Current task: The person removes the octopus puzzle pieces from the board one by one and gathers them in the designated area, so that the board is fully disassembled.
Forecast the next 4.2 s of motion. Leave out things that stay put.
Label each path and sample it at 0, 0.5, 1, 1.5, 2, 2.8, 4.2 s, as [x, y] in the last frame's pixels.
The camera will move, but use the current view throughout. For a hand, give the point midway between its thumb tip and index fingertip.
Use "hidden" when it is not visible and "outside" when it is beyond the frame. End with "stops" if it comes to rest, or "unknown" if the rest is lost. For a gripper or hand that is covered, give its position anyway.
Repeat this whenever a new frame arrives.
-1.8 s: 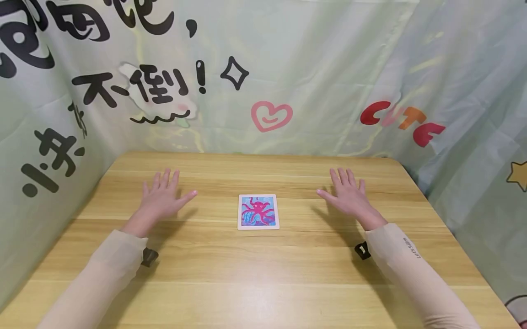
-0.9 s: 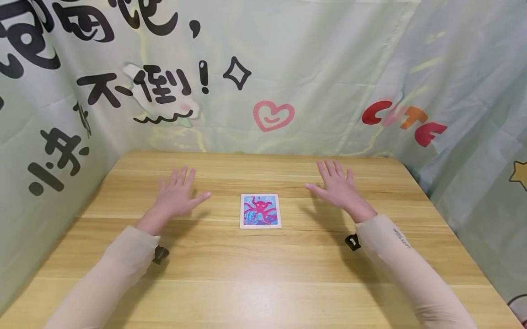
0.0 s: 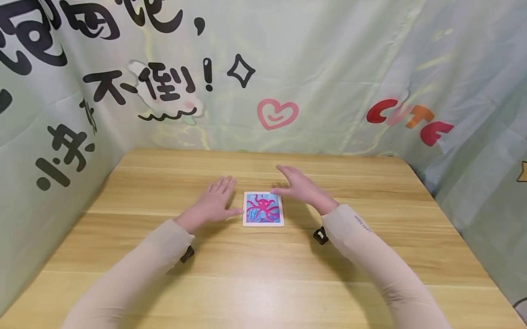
blue corner puzzle piece with tentacle tip: [253, 198] [253, 198] [251, 198] [251, 198] [251, 197] [251, 196] [301, 182]
left hand: [243, 195] [251, 204] [252, 207] [251, 200] unknown
right hand: [277, 178] [258, 199] [258, 200] [256, 201] [257, 199] [259, 193] [308, 178]

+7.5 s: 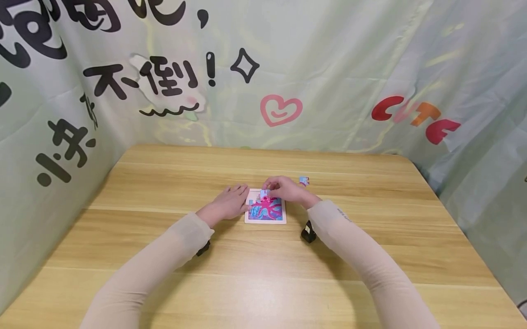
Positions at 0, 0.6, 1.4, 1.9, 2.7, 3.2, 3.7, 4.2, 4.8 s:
blue edge puzzle piece with octopus head top: [265, 194] [277, 186] [325, 182] stops
right hand: [269, 193] [286, 184] [333, 179] [336, 179] [305, 175] [280, 196] [276, 201] [276, 201] [278, 195]

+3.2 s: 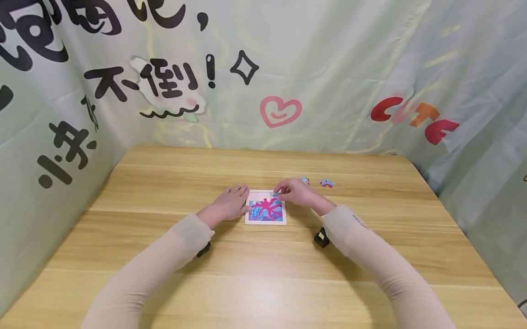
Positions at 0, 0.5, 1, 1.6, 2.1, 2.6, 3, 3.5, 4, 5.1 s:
blue corner puzzle piece with pink arc: [275, 196] [275, 197] [275, 197] [275, 195] [275, 194] [289, 187] [325, 177] [348, 183] stops
right hand: [280, 197] [276, 202] [276, 202] [278, 195] [281, 193] [298, 183] [332, 172] [356, 179] [358, 180] [311, 175]

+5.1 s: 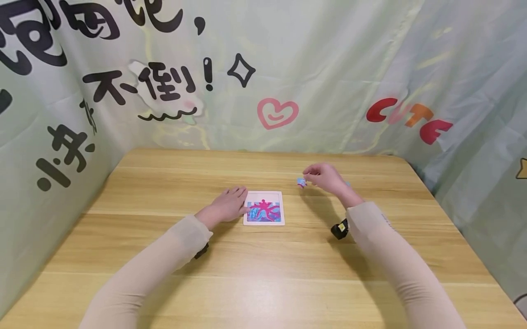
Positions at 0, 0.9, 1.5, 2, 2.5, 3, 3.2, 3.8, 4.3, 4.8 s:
blue edge puzzle piece with pink tentacle: [253, 207] [253, 207] [253, 206] [253, 206] [253, 206] [263, 200] [276, 196] [303, 198] stops
right hand: [309, 175] [259, 206] [259, 208] [260, 205] [260, 203] [272, 198] [285, 193] [312, 195] [312, 195] [308, 191]

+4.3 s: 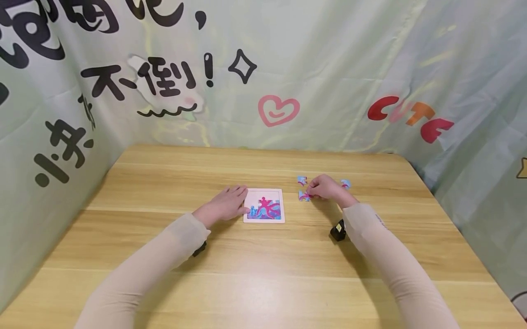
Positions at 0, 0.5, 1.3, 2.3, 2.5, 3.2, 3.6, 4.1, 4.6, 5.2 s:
pink puzzle piece with octopus body: [263, 203] [263, 203] [263, 203] [264, 203] [264, 202] [265, 201] [267, 200] [301, 194] [324, 195] [327, 195]
right hand: [312, 193] [309, 189] [278, 198] [272, 205] [273, 203] [273, 200] [275, 198] [310, 192] [333, 194] [335, 193]

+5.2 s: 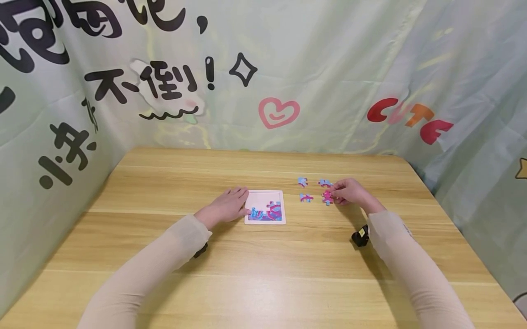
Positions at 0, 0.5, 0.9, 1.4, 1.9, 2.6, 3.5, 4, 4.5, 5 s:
blue edge puzzle piece with pink stripes: [275, 206] [275, 206] [275, 206] [274, 206] [274, 205] [293, 195] [348, 198] stops
right hand: [336, 195] [322, 186] [294, 195] [282, 208] [282, 207] [301, 194] [357, 195] [361, 194] [331, 185] [280, 203]

